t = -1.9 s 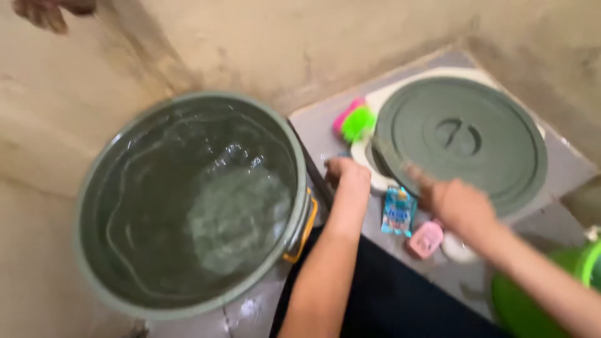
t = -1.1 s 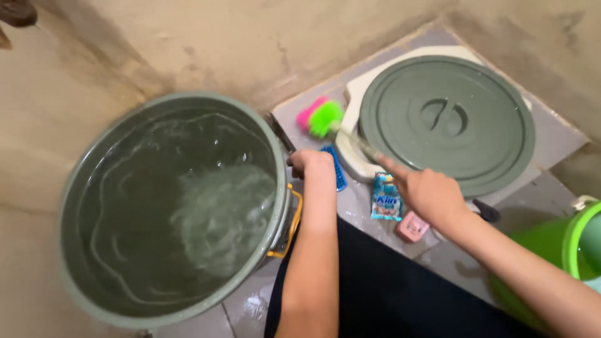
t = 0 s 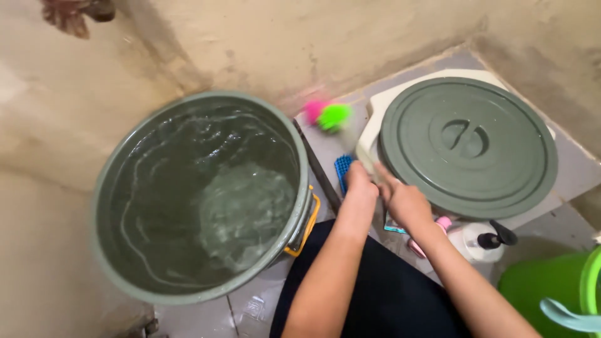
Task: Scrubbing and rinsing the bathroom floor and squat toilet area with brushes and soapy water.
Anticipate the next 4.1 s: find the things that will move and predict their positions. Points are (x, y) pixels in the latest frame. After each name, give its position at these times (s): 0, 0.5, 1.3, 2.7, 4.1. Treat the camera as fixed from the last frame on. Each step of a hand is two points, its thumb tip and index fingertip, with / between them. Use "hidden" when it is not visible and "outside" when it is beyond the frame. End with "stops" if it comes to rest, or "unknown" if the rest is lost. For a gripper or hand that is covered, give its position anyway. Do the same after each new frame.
pink and green toilet brush: (349, 139) (342, 155) (358, 154) (346, 146) (376, 157)
left hand: (358, 159)/(367, 161) (366, 166)/(371, 167) (324, 147)/(331, 147) (329, 146)/(337, 143) (364, 146)/(372, 142)
right hand: (378, 191)/(376, 170) (390, 193)/(384, 172) (399, 194)/(394, 168) (380, 201)/(378, 174) (444, 213)/(411, 182)

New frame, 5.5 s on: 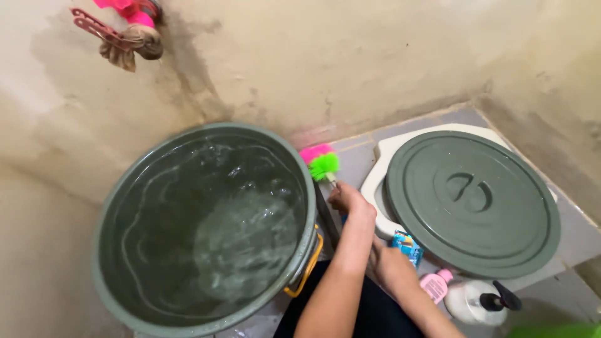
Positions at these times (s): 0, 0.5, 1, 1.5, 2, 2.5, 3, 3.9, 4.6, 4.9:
pink and green toilet brush: (331, 178) (387, 192) (390, 186) (387, 187) (382, 240) (361, 194) (393, 158) (410, 155) (540, 165) outside
blue scrub brush: (344, 219) (344, 219) (344, 219) (352, 211) (341, 184) (344, 169) (337, 162) (354, 153) (385, 162) (418, 168)
left hand: (338, 185)/(338, 191) (358, 203)/(348, 216) (353, 216)/(333, 215) (360, 205)/(331, 216) (335, 175)/(326, 177) (331, 164)/(322, 165) (329, 165)/(319, 166) (342, 165)/(332, 167) (356, 171)/(345, 171) (369, 172)/(358, 169)
right hand: (368, 252)/(369, 232) (448, 253)/(437, 215) (431, 243)/(422, 211) (420, 245)/(415, 213) (443, 307)/(419, 264) (378, 245)/(381, 217) (422, 200)/(420, 177) (450, 192)/(439, 169) (558, 205)/(563, 186) outside

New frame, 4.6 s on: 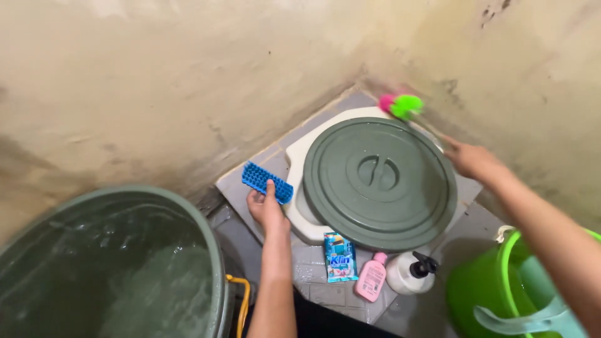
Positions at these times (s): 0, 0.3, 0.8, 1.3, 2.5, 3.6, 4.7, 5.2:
pink and green toilet brush: (423, 122) (520, 180) (462, 156) (441, 144) (440, 177) (465, 191) stops
blue scrub brush: (267, 183) (279, 179) (328, 180) (326, 180) (337, 194) (405, 201) (358, 178) (335, 169)
light teal water dipper: (545, 300) (545, 300) (545, 300) (545, 300) (545, 300) outside (441, 189) (391, 159)
left hand: (270, 182)/(260, 184) (281, 180)/(271, 179) (333, 181)/(323, 177) (329, 180)/(320, 178) (336, 191)/(339, 192) (382, 173)/(428, 195) (348, 162)/(365, 169) (331, 154)/(340, 163)
right hand: (445, 153)/(445, 135) (560, 226)/(550, 197) (475, 184)/(478, 171) (458, 172)/(461, 162) (428, 222)/(429, 220) (531, 280)/(524, 283) (448, 223)/(463, 224) (405, 191)/(425, 195)

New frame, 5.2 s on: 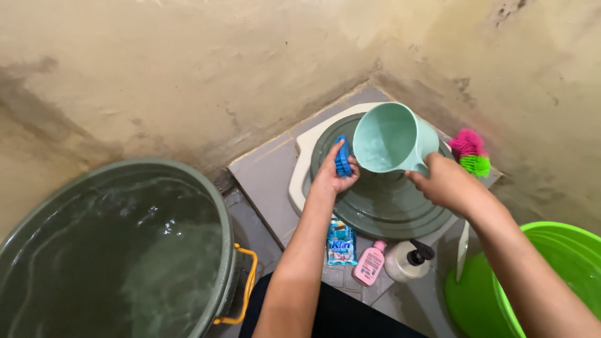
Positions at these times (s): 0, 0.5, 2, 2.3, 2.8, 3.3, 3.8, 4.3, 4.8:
blue scrub brush: (343, 157) (326, 154) (234, 156) (240, 147) (295, 149) (300, 155) (290, 168) (281, 163) (261, 167)
light teal water dipper: (394, 140) (376, 131) (335, 108) (422, 117) (519, 86) (598, 270) (578, 255) (435, 123) (319, 147)
left hand: (339, 141)/(348, 151) (333, 146)/(327, 145) (239, 151)/(231, 155) (246, 150)/(240, 152) (294, 153)/(285, 151) (298, 156)/(289, 154) (290, 166)/(281, 164) (281, 163)/(272, 165) (256, 164)/(256, 170)
right hand: (407, 176)/(427, 181) (391, 164)/(411, 159) (349, 138)/(359, 130) (471, 126)/(456, 120) (453, 133)/(486, 117) (582, 301)/(600, 294) (594, 283)/(600, 296) (435, 154)/(441, 158) (349, 162)/(350, 170)

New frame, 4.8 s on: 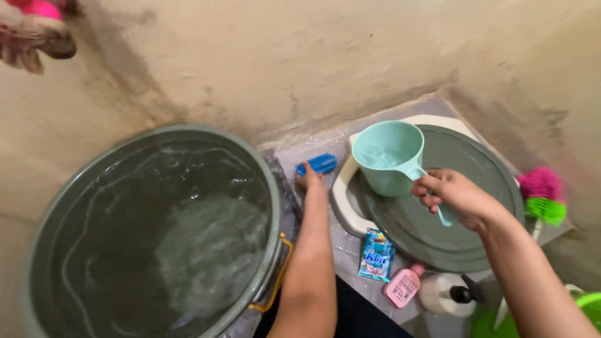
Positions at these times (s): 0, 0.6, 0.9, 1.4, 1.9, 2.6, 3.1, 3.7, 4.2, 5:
blue scrub brush: (316, 165) (311, 156) (316, 150) (322, 157) stops
light teal water dipper: (392, 160) (413, 171) (439, 179) (499, 215) (543, 252) outside outside (484, 227) (509, 271) (559, 294)
white pump bottle: (447, 294) (447, 294) (447, 294) (447, 294) (447, 294) (458, 306) (463, 253) (319, 148) (330, 165) (330, 165)
small pink bottle: (403, 286) (403, 286) (403, 286) (403, 286) (403, 286) (403, 286) (403, 286) (403, 286) (410, 287) (439, 266)
left hand: (305, 160)/(303, 167) (300, 153)/(282, 153) (326, 160)/(318, 146) (350, 141)/(345, 137) (415, 250)/(405, 229) (481, 302)/(489, 293) (479, 233)/(485, 228) (326, 132)/(326, 129) (424, 300)/(411, 276) (445, 236)/(454, 259)
right hand: (418, 182)/(416, 191) (441, 209)/(437, 215) (470, 226)/(460, 222) (556, 299)/(537, 273) (583, 337)/(561, 312) outside outside (510, 306)/(498, 294) outside outside

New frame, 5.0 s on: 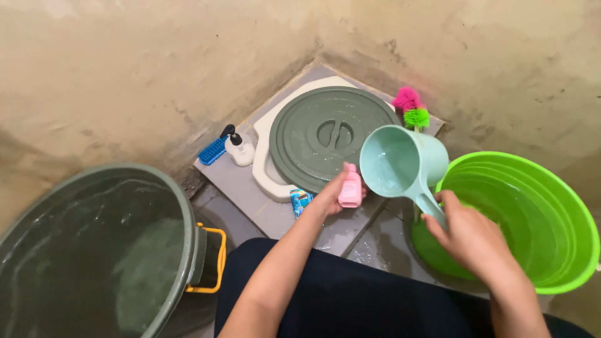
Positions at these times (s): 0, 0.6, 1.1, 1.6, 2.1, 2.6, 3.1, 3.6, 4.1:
light teal water dipper: (403, 163) (402, 148) (367, 152) (358, 158) (378, 137) (336, 131) (340, 129) (316, 130) (288, 104)
small pink bottle: (350, 187) (361, 193) (215, 150) (213, 148) (224, 157) stops
round gray-green bucket lid: (335, 138) (335, 138) (335, 138) (335, 138) (335, 138) (335, 138) (335, 138) (346, 145) (362, 106)
left hand: (347, 163)/(361, 177) (370, 193)/(364, 184) (220, 151)/(213, 145) (212, 148)/(206, 141) (256, 140)/(243, 148) (329, 152)/(311, 145) (331, 151)/(307, 129) (313, 146)/(310, 147) (289, 125)/(277, 123)
right hand: (426, 218)/(443, 205) (428, 204)/(440, 191) (396, 198)/(397, 195) (392, 203)/(394, 199) (395, 187)/(395, 184) (360, 174)/(355, 165) (360, 163)/(361, 164) (392, 186)/(393, 193) (412, 109)/(417, 125)

